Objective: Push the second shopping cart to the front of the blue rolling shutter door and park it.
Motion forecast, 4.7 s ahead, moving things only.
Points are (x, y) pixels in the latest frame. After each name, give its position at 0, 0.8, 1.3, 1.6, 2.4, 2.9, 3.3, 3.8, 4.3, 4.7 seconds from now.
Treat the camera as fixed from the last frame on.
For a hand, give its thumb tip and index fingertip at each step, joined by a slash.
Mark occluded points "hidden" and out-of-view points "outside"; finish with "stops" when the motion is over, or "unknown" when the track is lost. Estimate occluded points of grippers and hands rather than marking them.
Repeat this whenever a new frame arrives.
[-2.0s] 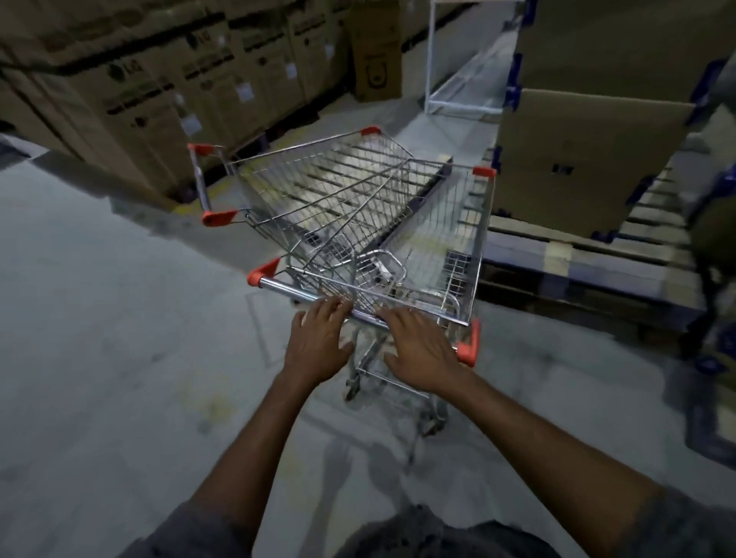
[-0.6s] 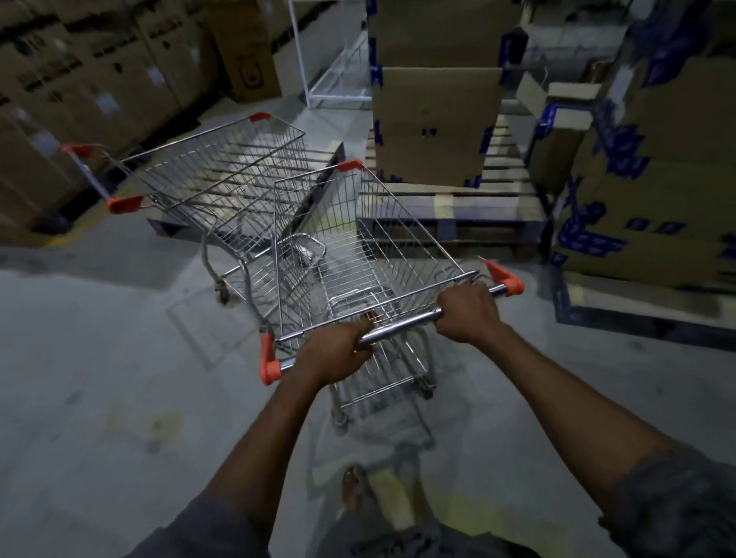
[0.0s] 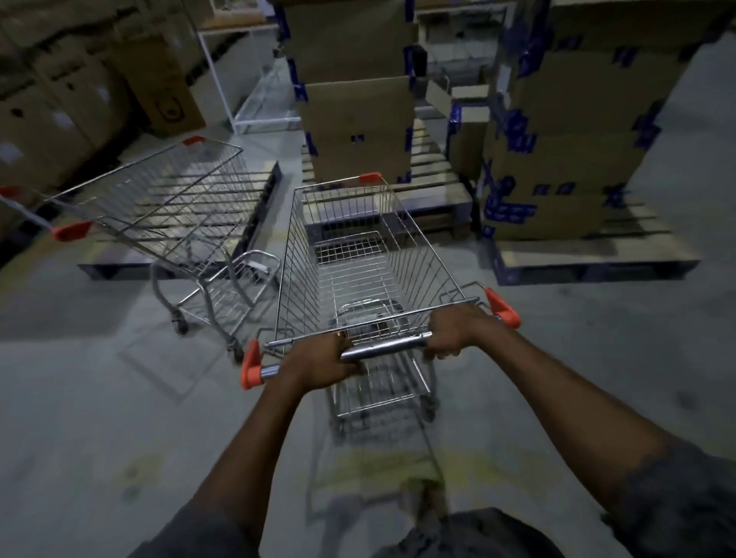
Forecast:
wire shopping cart with one orange front corner: (362, 288) (475, 364) (590, 416) (674, 457) outside outside outside outside outside outside
left hand: (362, 367)/(349, 363) (461, 459)/(448, 434) (564, 535)/(537, 488) outside/(628, 541) outside outside outside outside outside outside
right hand: (427, 361)/(444, 361) (575, 483)/(586, 475) outside/(666, 536) outside outside outside outside outside outside outside

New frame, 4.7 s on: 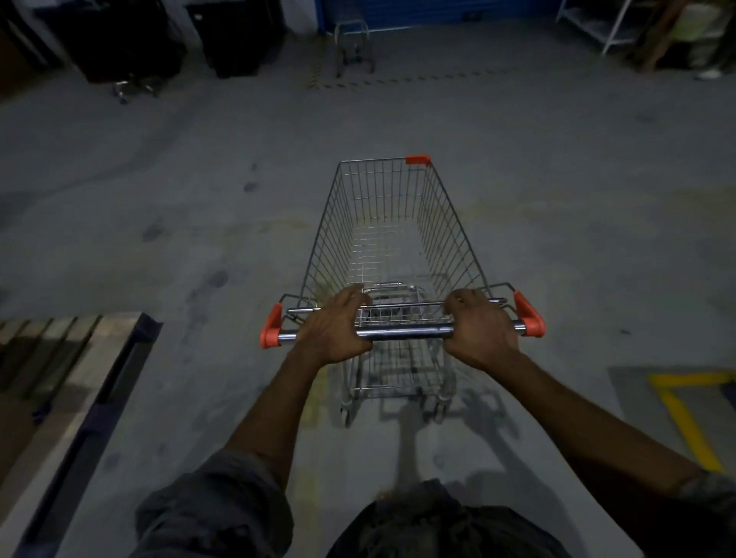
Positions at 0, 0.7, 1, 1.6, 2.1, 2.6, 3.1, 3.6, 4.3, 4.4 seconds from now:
wire shopping cart with one orange front corner: (389, 265) (418, 186) (438, 154) (452, 110) (452, 83) (464, 57) (470, 38) (465, 20) (470, 4) outside
left hand: (369, 347)/(369, 304) (404, 238)/(395, 234) (418, 205)/(405, 203) (438, 152)/(430, 145) (437, 118)/(435, 103) (448, 90)/(447, 77) (461, 65)/(457, 54) (457, 46)/(456, 40) (457, 24)/(452, 23) (458, 23)/(453, 22)
right hand: (451, 339)/(451, 318) (472, 236)/(478, 233) (485, 206)/(487, 201) (487, 151)/(491, 147) (473, 118)/(476, 102) (482, 83)/(482, 77) (489, 60)/(489, 56) (486, 41)/(487, 43) (485, 20)/(487, 21) (487, 14)/(488, 16)

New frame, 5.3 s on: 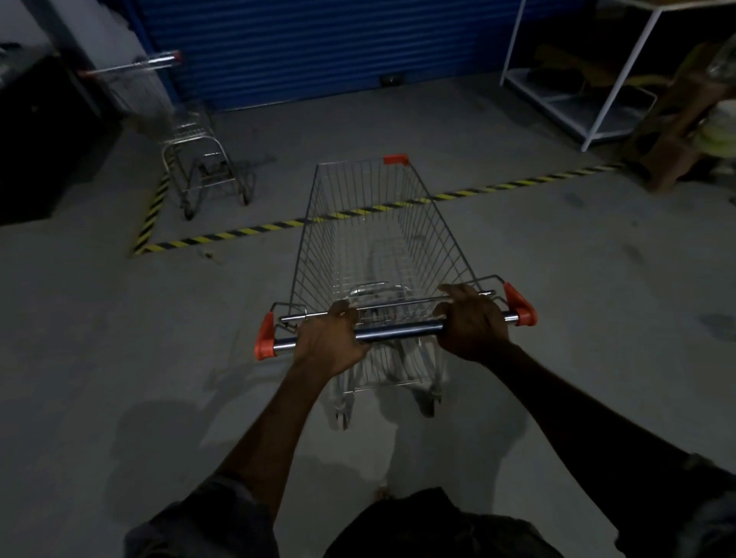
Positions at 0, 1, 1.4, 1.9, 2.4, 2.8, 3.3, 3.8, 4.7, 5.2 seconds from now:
wire shopping cart with one orange front corner: (377, 267) (358, 195) (343, 170) (325, 146) (313, 128) (302, 119) (288, 106) (277, 99) (266, 93) (265, 87)
left hand: (370, 339)/(354, 316) (371, 189)/(353, 184) (355, 154)/(339, 149) (329, 122)/(317, 119) (313, 91)/(303, 92) (289, 87)/(283, 82) (259, 76)/(256, 76) (247, 71)/(247, 69) (230, 70)/(230, 66) (231, 62)/(226, 54)
right hand: (446, 321)/(443, 314) (417, 186)/(411, 178) (393, 147)/(387, 141) (366, 119)/(365, 119) (339, 92)/(342, 92) (316, 81)/(321, 87) (288, 76)/(289, 75) (276, 62)/(278, 66) (265, 71)/(264, 54) (256, 56)/(261, 47)

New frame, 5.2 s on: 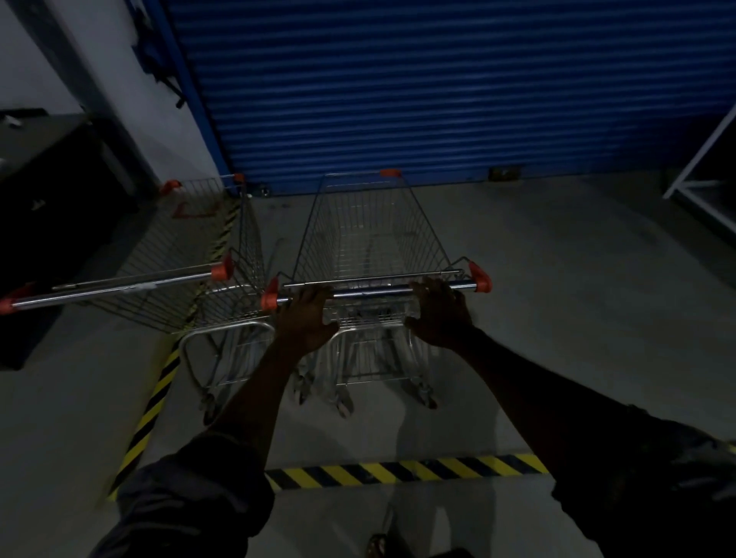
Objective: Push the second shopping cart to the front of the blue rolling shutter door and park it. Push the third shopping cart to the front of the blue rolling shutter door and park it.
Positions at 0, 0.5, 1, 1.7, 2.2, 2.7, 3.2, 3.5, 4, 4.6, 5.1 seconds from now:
wire shopping cart with one orange front corner: (370, 262) (378, 279) (383, 318) (383, 318) (383, 318) hidden hidden hidden hidden hidden hidden
left hand: (340, 328)/(329, 294) (371, 325)/(342, 316) (371, 545)/(327, 470) unknown
right hand: (404, 319)/(415, 285) (440, 321)/(446, 321) (441, 497)/(441, 453) unknown

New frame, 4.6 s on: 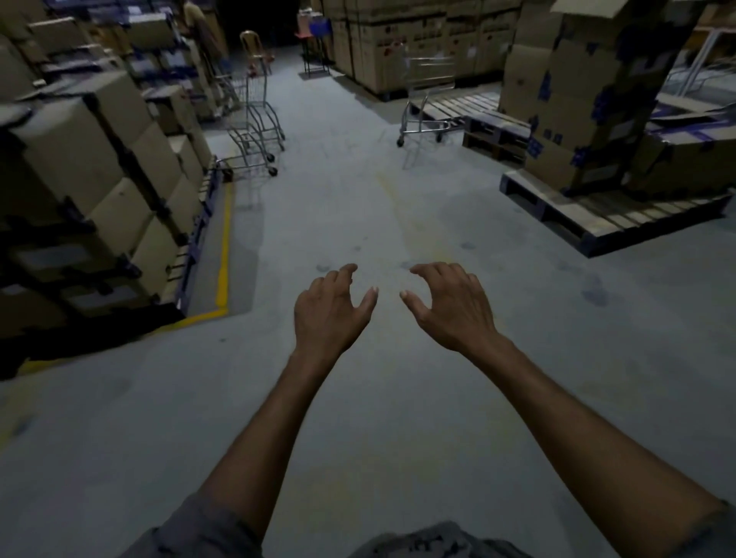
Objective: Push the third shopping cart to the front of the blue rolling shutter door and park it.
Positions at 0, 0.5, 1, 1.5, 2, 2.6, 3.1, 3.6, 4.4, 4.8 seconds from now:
left hand: (371, 283)/(351, 263) (361, 194)/(350, 183) (339, 151)/(329, 141) (292, 115)/(284, 103) (284, 98)/(278, 88) (288, 88)/(282, 81) (274, 79)/(269, 74) (274, 70)/(270, 66) (270, 63)/(266, 59) (262, 57)/(258, 54)
right hand: (405, 287)/(414, 267) (380, 198)/(389, 192) (354, 146)/(358, 142) (308, 110)/(312, 102) (299, 94)/(302, 87) (299, 85)/(300, 79) (283, 77)/(286, 73) (281, 67)/(285, 65) (277, 60)/(278, 56) (268, 56)/(269, 51)

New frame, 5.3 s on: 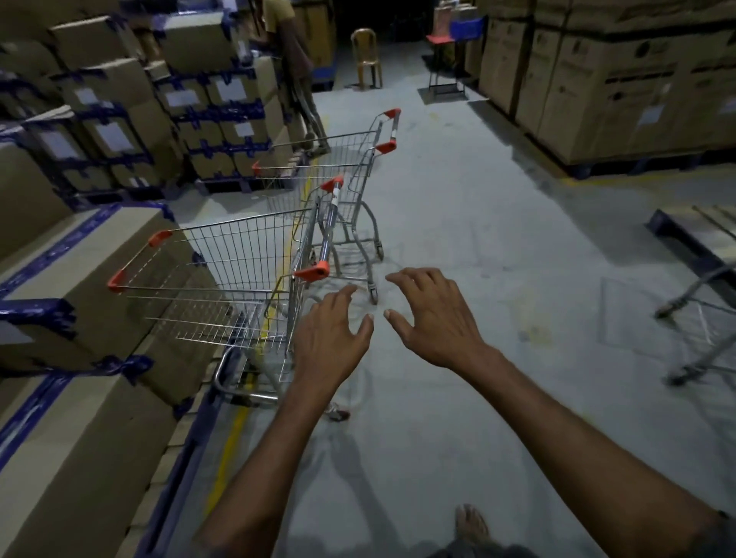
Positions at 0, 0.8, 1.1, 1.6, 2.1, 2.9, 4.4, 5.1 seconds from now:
wire shopping cart with two orange front corners: (247, 293) (247, 293) (282, 230) (296, 229) (321, 238) (363, 299) (495, 440) outside
left hand: (369, 314)/(354, 285) (344, 248)/(324, 237) (335, 243)/(324, 231) (334, 259)/(318, 257) (369, 257)/(347, 287) (436, 331)/(425, 350) (580, 439)/(592, 448) outside
right hand: (390, 312)/(393, 278) (359, 245)/(347, 226) (348, 239)/(334, 220) (355, 244)/(331, 230) (372, 250)/(362, 243) (429, 303)/(416, 298) (499, 380)/(499, 377) (584, 511)/(575, 507)

